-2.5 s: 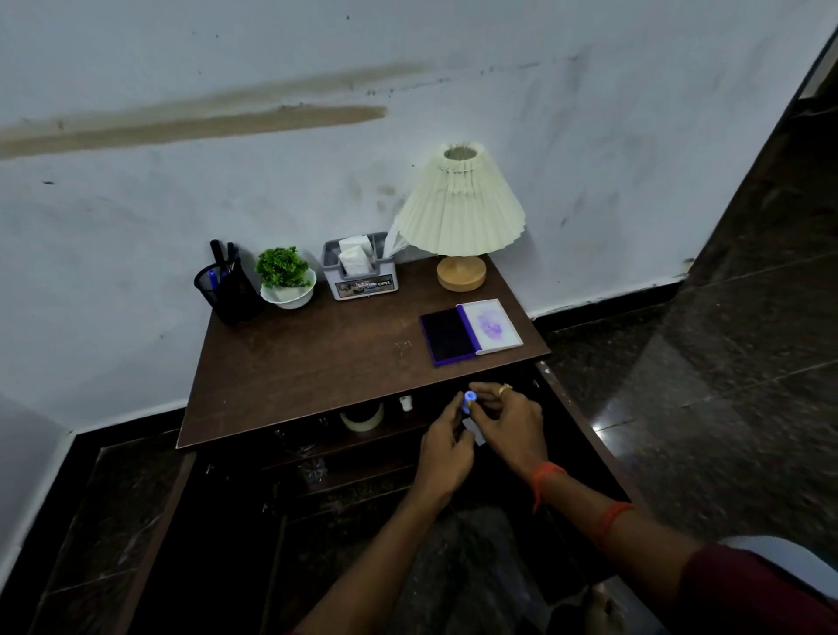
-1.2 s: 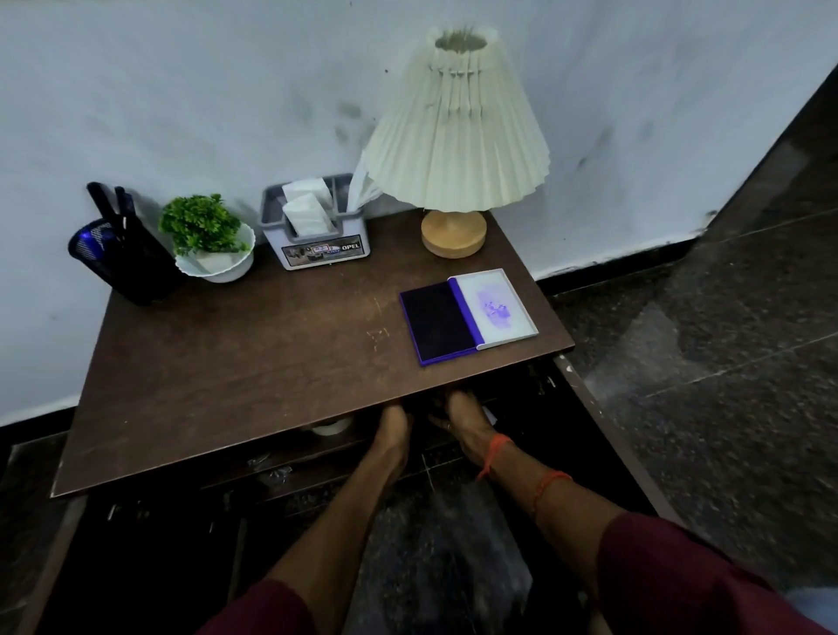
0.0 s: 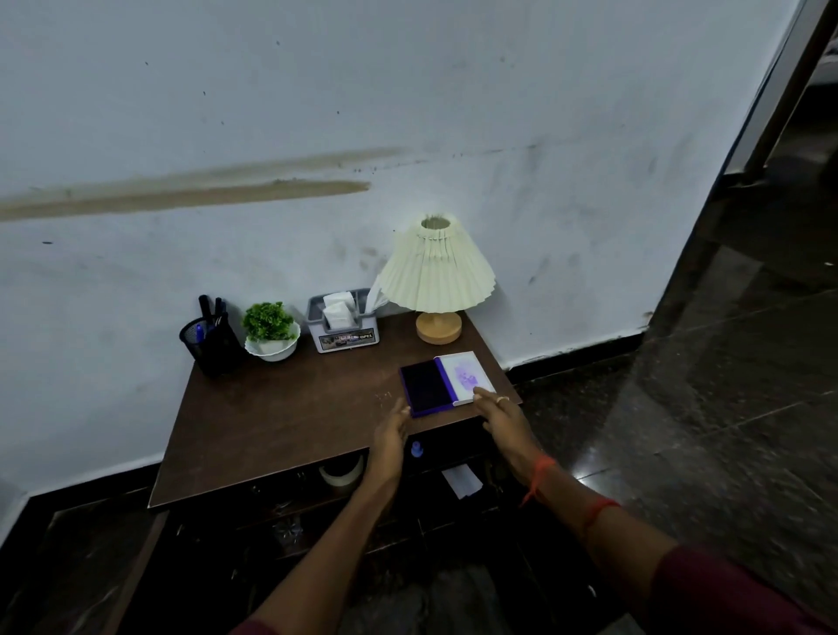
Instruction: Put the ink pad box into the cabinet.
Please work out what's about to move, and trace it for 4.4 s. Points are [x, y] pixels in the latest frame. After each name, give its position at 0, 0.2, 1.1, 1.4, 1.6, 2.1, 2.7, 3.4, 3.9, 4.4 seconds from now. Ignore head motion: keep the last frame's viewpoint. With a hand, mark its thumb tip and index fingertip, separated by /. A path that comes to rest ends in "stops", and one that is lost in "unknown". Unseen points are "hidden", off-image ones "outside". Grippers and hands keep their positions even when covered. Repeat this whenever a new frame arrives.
purple and white ink pad box: [445, 382] [445, 382] [442, 378] [425, 384] [425, 385] [434, 387] [458, 448] [458, 471] [451, 450] [453, 445]
left hand: [406, 415]/[409, 401] [398, 402]/[406, 394] [397, 397]/[404, 396] [396, 396]/[406, 394] [393, 395]/[403, 394] [400, 396]/[412, 394] [419, 476]/[434, 466] [435, 511]/[444, 493] [436, 467]/[438, 455] [439, 467]/[443, 454]
right hand: [472, 398]/[466, 392] [485, 374]/[486, 374] [488, 359]/[478, 365] [440, 375]/[433, 387] [442, 381]/[435, 393] [460, 389]/[448, 398] [482, 471]/[482, 453] [481, 490]/[481, 479] [467, 458]/[464, 451] [472, 464]/[471, 453]

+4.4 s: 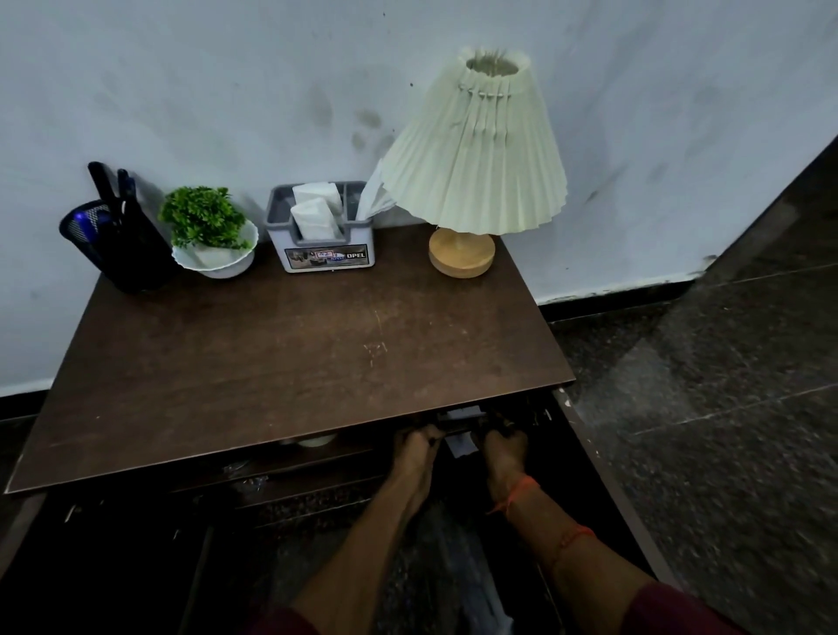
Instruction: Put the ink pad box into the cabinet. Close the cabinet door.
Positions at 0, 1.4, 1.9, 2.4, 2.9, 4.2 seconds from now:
dark wooden cabinet door with latch: [596, 511] [596, 511] [596, 511] [579, 516] [583, 528] [488, 530]
dark wooden cabinet door: [79, 576] [79, 576] [79, 576] [88, 625] [84, 632] [76, 631]
left hand: [442, 441]/[450, 427] [160, 526]/[120, 460] outside outside outside outside
right hand: [482, 436]/[481, 420] [496, 450]/[502, 383] [559, 510]/[579, 442] [646, 617]/[666, 567] [654, 634]/outside outside/[453, 632]

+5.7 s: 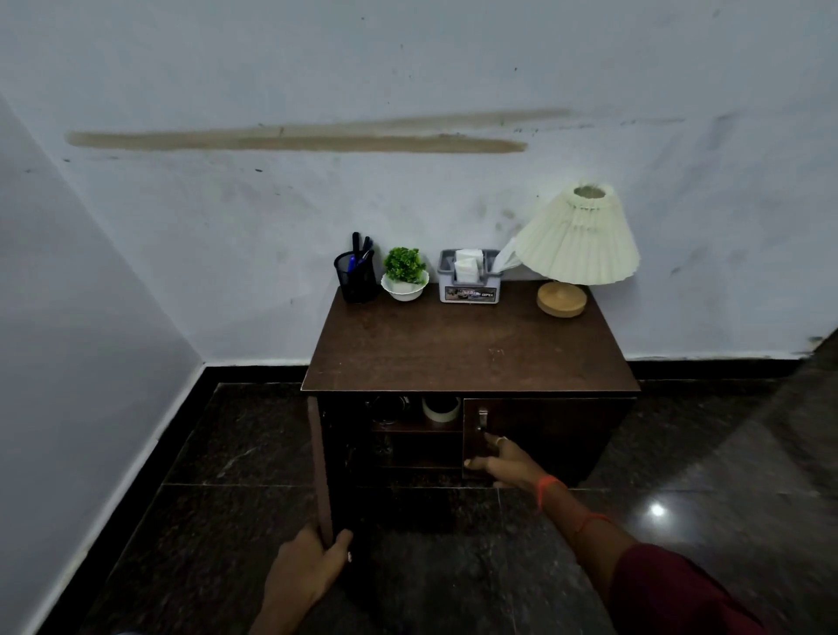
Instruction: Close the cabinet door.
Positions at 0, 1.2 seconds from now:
dark wooden cabinet door: [333, 491] [392, 435]
left hand: [346, 527]/[329, 531] [431, 409]/[436, 420]
right hand: [464, 463]/[471, 439] [513, 463]/[528, 433]

